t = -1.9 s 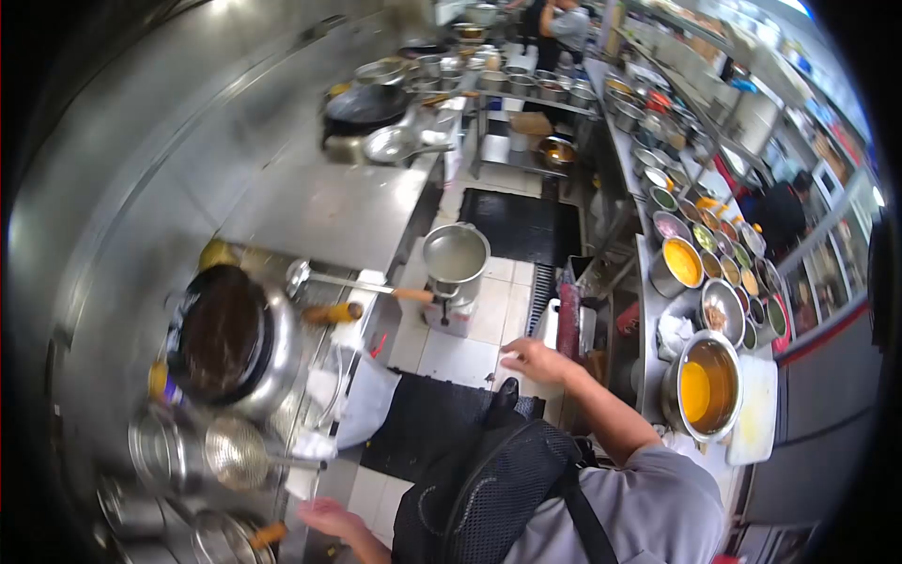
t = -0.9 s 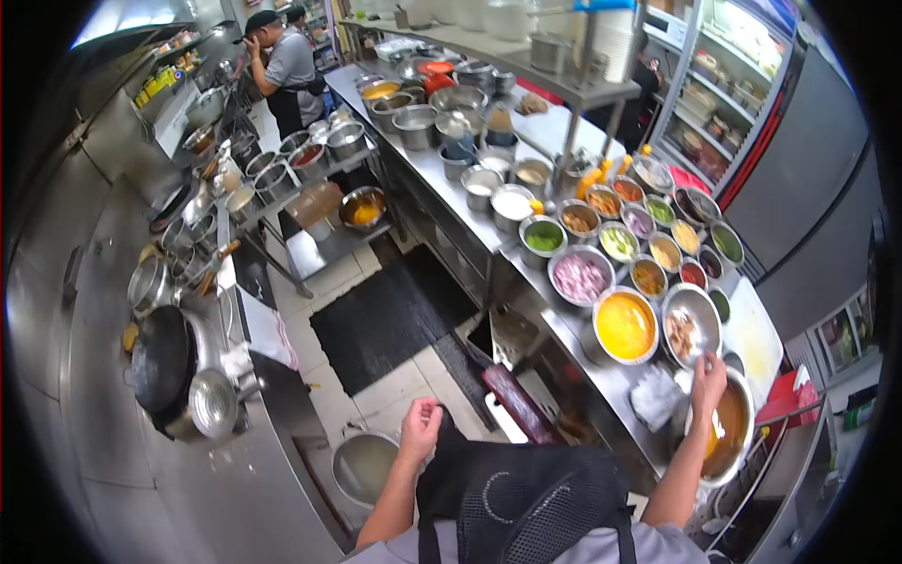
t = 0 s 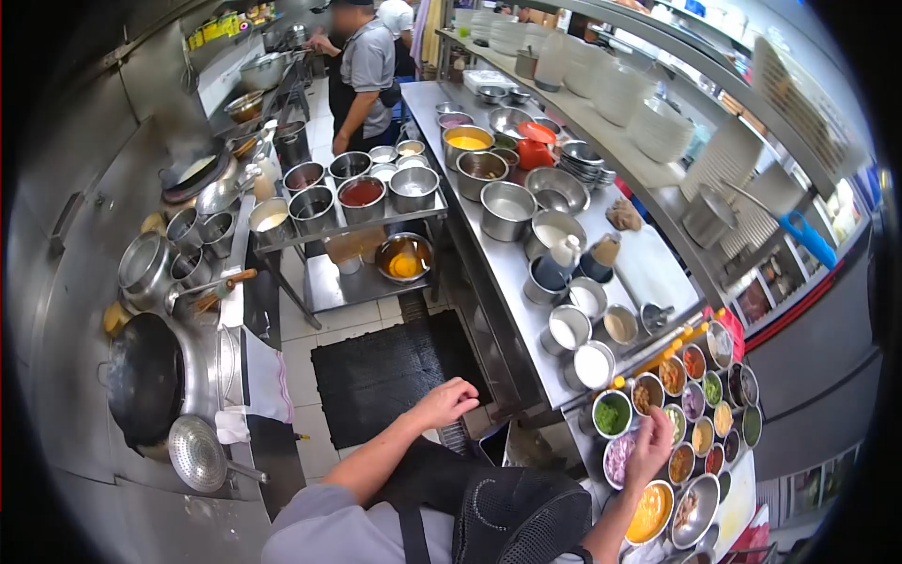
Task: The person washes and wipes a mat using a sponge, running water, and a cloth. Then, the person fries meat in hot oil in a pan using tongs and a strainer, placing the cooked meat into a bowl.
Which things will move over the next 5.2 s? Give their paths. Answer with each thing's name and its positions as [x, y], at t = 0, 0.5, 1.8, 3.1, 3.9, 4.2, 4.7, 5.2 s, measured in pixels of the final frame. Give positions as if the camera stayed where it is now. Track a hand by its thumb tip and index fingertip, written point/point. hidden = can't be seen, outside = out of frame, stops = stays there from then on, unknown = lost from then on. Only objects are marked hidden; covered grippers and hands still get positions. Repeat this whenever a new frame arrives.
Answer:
shallow steel mixing bowl: [695, 510] [695, 510] [695, 510] [692, 467] [466, 111] [476, 88] [486, 81] [478, 76]
left hand: [476, 400]/[473, 393] [360, 366]/[356, 369] [384, 319]/[378, 316] [391, 324]/[384, 323] [319, 310]/[317, 311] [325, 309]/[326, 314] [344, 300]/[339, 307] [341, 282]/[343, 285]
right hand: [648, 418]/[652, 409] [474, 350]/[478, 347] [581, 359]/[573, 366] [693, 511]/[689, 511] [476, 121]/[474, 122] [479, 92]/[481, 96] [490, 78]/[497, 82] [486, 84]/[488, 84]

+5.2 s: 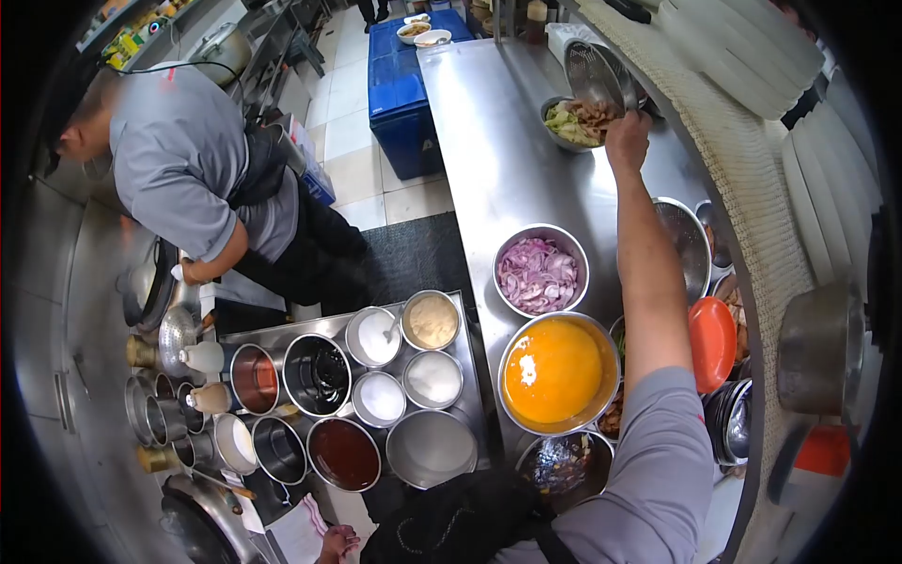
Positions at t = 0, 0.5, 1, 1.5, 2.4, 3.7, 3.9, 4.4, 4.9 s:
shallow steel mixing bowl: [599, 82] [584, 63] [566, 120] outside outside stops
left hand: [352, 526]/[354, 527] [352, 521]/[354, 519] [348, 519]/[352, 506] [351, 471]/[355, 464] [443, 548]/[441, 545] outside outside outside [486, 553]/[496, 539]
right hand: [621, 115]/[625, 112] [613, 95]/[619, 86] [576, 162]/[575, 160] outside outside outside outside outside outside

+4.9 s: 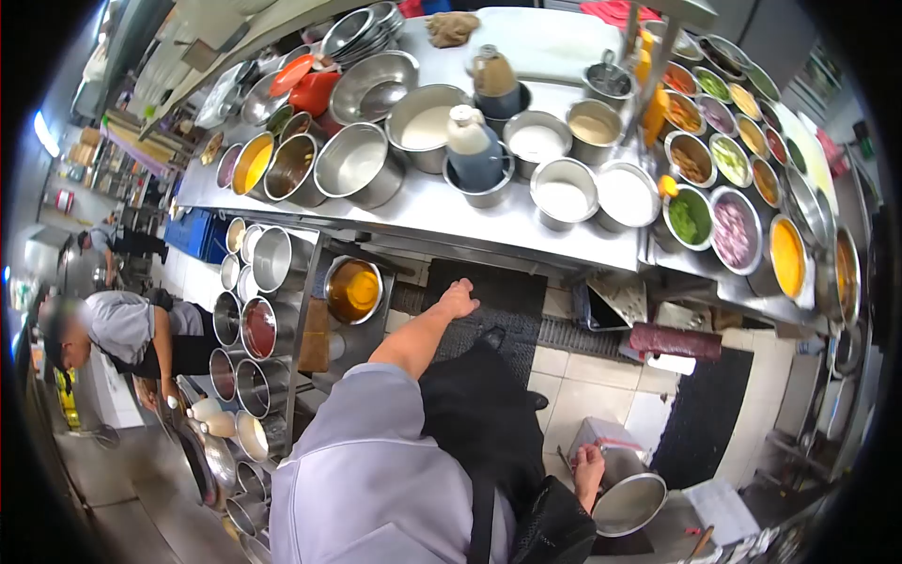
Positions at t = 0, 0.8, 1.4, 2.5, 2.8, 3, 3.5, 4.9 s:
left hand: [478, 301]/[469, 285] [425, 269]/[419, 261] [471, 221]/[469, 205] [417, 325]/[414, 324] [429, 294]/[424, 293] [440, 298]/[436, 296] [419, 366]/[412, 364] [604, 391]/[616, 380]
right hand: [579, 447]/[580, 446] [524, 343]/[526, 339] [527, 352]/[531, 350] [504, 361]/[509, 360] [516, 351]/[522, 352] [524, 358]/[529, 359] [546, 363]/[550, 363] [533, 476]/[535, 472]

